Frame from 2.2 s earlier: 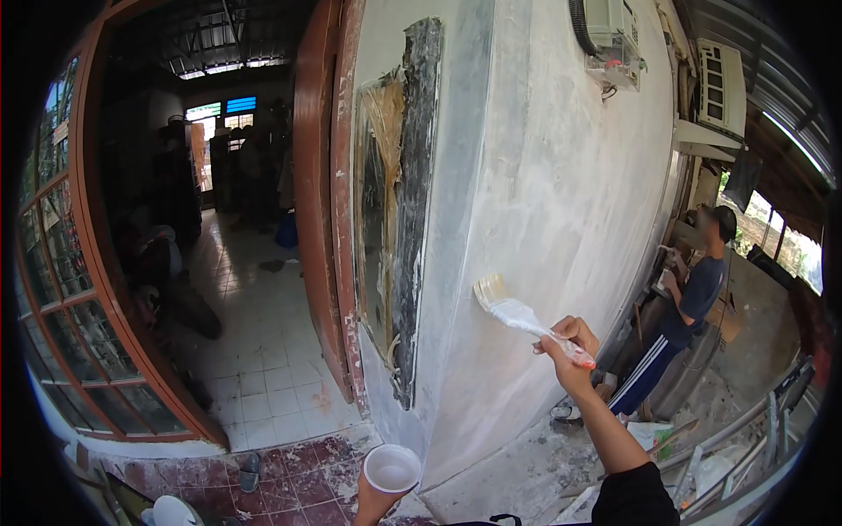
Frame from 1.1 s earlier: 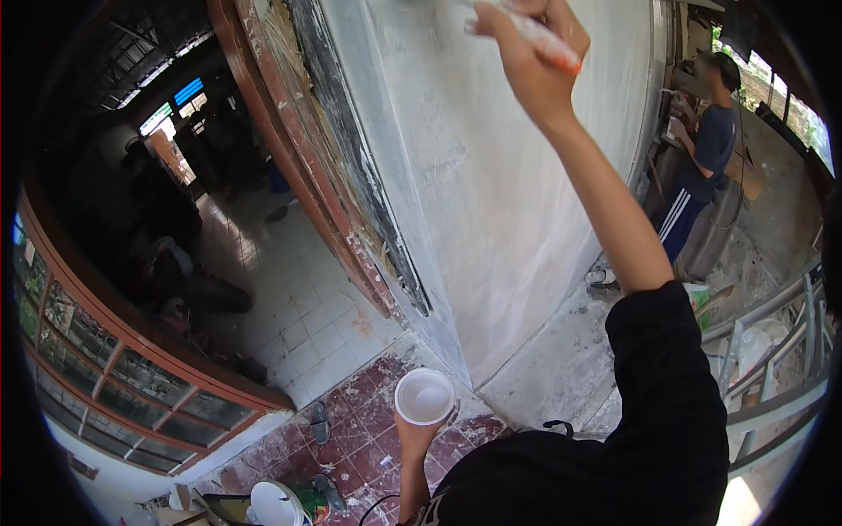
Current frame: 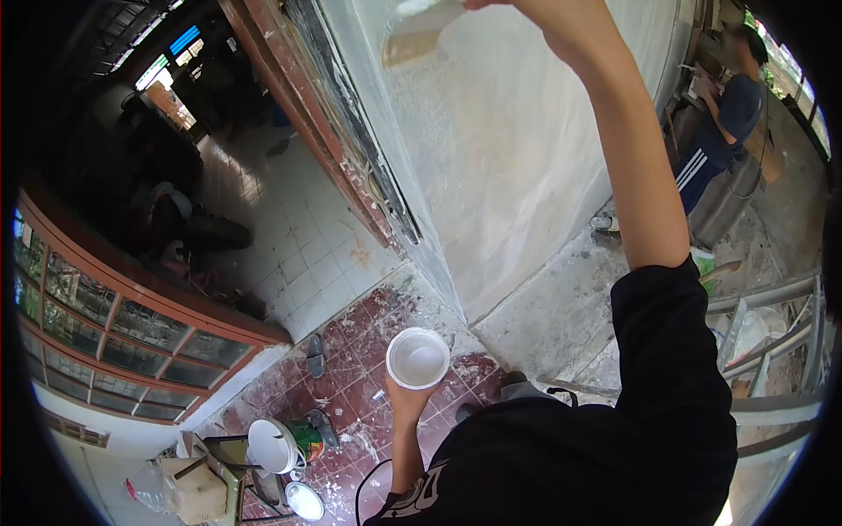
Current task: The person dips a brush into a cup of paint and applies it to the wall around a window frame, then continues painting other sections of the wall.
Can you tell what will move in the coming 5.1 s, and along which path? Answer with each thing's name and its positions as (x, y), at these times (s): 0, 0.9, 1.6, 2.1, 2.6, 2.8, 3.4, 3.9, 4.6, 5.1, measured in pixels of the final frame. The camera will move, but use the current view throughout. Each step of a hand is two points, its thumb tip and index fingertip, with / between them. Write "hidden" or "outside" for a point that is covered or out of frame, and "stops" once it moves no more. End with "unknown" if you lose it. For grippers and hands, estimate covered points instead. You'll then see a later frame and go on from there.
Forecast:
white paintbrush with orange handle tip: (438, 16) (505, 271) (481, 286) (465, 294) (488, 262) (491, 263) (497, 252) (502, 255) (500, 192) (509, 167)
white plastic paint cup: (417, 359) (423, 338) (447, 303) (451, 304) (438, 299) (440, 298) (437, 287) (446, 285) (433, 241) (425, 243)
left hand: (445, 372)/(415, 344) (451, 348)/(418, 321) (474, 317)/(429, 278) (479, 318)/(435, 276) (469, 309)/(426, 278) (469, 307)/(424, 278) (469, 297)/(424, 266) (478, 296)/(435, 264) (477, 254)/(414, 213) (468, 258)/(412, 222)
right hand: outside (521, 280)/(536, 276) (492, 288)/(510, 274) (468, 290)/(486, 278) (495, 251)/(513, 249) (508, 241)/(524, 242) (527, 226)/(543, 232) (532, 227)/(546, 231) (551, 157)/(556, 172) (567, 136)/(564, 157)

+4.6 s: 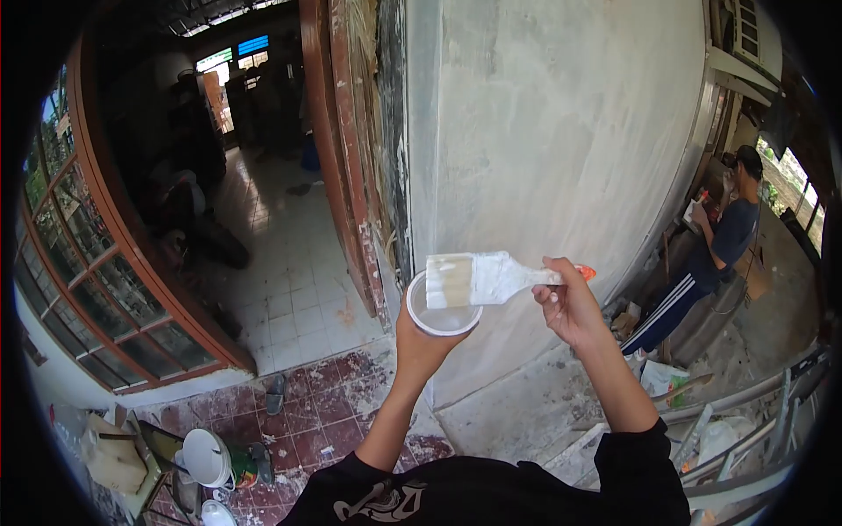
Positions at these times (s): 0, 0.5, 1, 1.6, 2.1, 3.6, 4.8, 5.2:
white paintbrush with orange handle tip: (504, 277) (514, 260) outside outside (589, 65) outside outside outside
white plastic paint cup: (443, 304) (437, 304) (420, 325) (373, 327) (388, 333) (395, 333) (417, 322) (396, 326)
left hand: (475, 321)/(434, 278) (468, 323)/(430, 286) (452, 345)/(421, 309) (402, 345)/(373, 312) (415, 351)/(387, 319) (421, 349)/(398, 321) (443, 341)/(415, 308) (422, 340)/(395, 308)
right hand: (547, 257)/(549, 270) (563, 243)/(557, 260) outside outside (617, 52)/(627, 61) outside outside outside

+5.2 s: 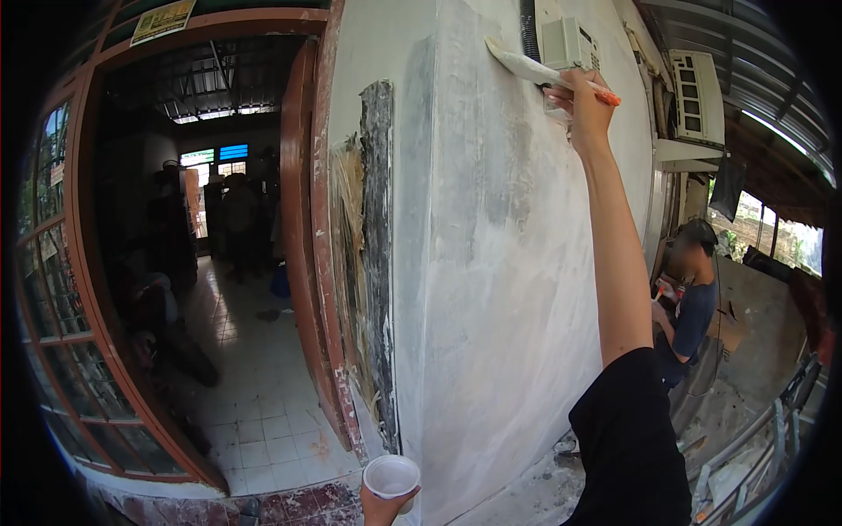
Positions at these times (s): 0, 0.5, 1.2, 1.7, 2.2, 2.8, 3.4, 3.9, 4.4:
white paintbrush with orange handle tip: (545, 74) (507, 22) outside (555, 11) (564, 14) (520, 20) (543, 52) (510, 28) (484, 8)
white plastic paint cup: (391, 477) (381, 472) (395, 469) (393, 467) (411, 462) (397, 469) (412, 465) (406, 471) (409, 473)
left hand: (417, 487)/(388, 462) (409, 483)/(377, 457) (424, 483)/(393, 451) (420, 481)/(390, 450) (430, 478)/(402, 448) (423, 481)/(394, 453) (436, 480)/(407, 450) (432, 487)/(401, 456) (434, 488)/(405, 455)
right hand: (567, 71)/(573, 80) (531, 17)/(537, 26) outside/(558, 1) (570, 16)/(574, 24) (579, 13)/(581, 16) (519, 32)/(529, 24) (559, 62)/(561, 48) (516, 48)/(522, 33) (492, 31)/(497, 11)

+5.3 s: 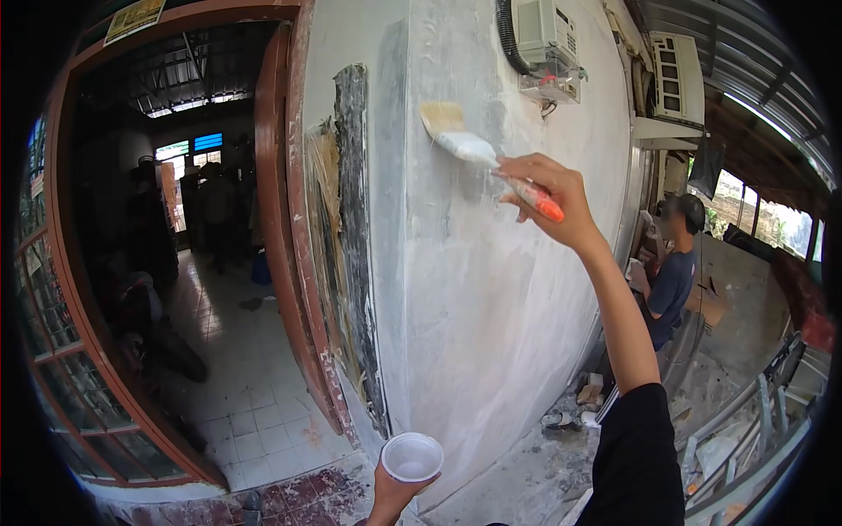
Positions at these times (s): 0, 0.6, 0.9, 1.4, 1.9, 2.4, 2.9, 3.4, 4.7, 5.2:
white paintbrush with orange handle tip: (479, 154) (511, 177) (547, 128) (501, 264) (561, 140) (574, 236) (571, 140) (538, 204) (538, 422) (499, 444)
white plastic paint cup: (412, 458) (458, 457) (475, 450) (475, 447) (487, 443) (486, 442) (488, 448) (491, 453) (480, 460) (486, 460)
left hand: (440, 473)/(410, 444) (485, 470)/(455, 443) (500, 461)/(470, 437) (496, 458)/(460, 435) (508, 453)/(474, 431) (506, 453)/(473, 430) (509, 459)/(475, 435) (514, 462)/(480, 439) (503, 469)/(465, 447) (508, 468)/(468, 447)
right hand: (506, 191)/(501, 162) (537, 184)/(531, 168) (562, 146)/(564, 135) (521, 300)/(521, 290) (564, 168)/(569, 150) (585, 249)/(583, 233) (589, 142)/(581, 128) (539, 233)/(541, 220) (556, 394)/(551, 394) (496, 444)/(498, 439)

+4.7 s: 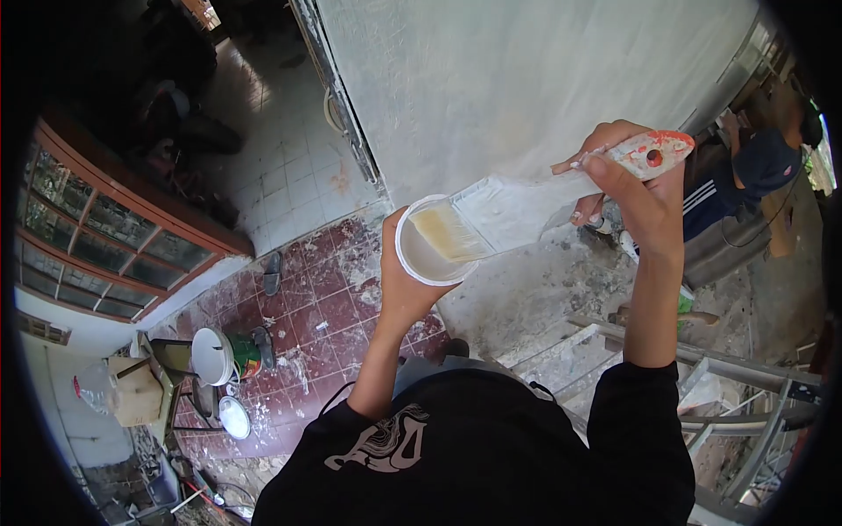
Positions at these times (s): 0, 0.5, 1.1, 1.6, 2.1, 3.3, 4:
white paintbrush with orange handle tip: (533, 204) (458, 222) (503, 189) (541, 180) (583, 177) (598, 127) (595, 63)
white plastic paint cup: (438, 241) (448, 243) (434, 223) (452, 207) (489, 186) (502, 126) (498, 69)
left hand: (471, 268)/(420, 209) (479, 270)/(426, 212) (472, 248)/(418, 195) (486, 234)/(435, 180) (524, 217)/(479, 157) (541, 155)/(485, 102) (540, 101)/(479, 53)
right hand: (592, 157)/(582, 155) (450, 221)/(463, 212) (530, 174)/(533, 171) (584, 158)/(581, 157) (628, 148)/(632, 165) (662, 112)/(662, 137) (661, 59)/(662, 86)

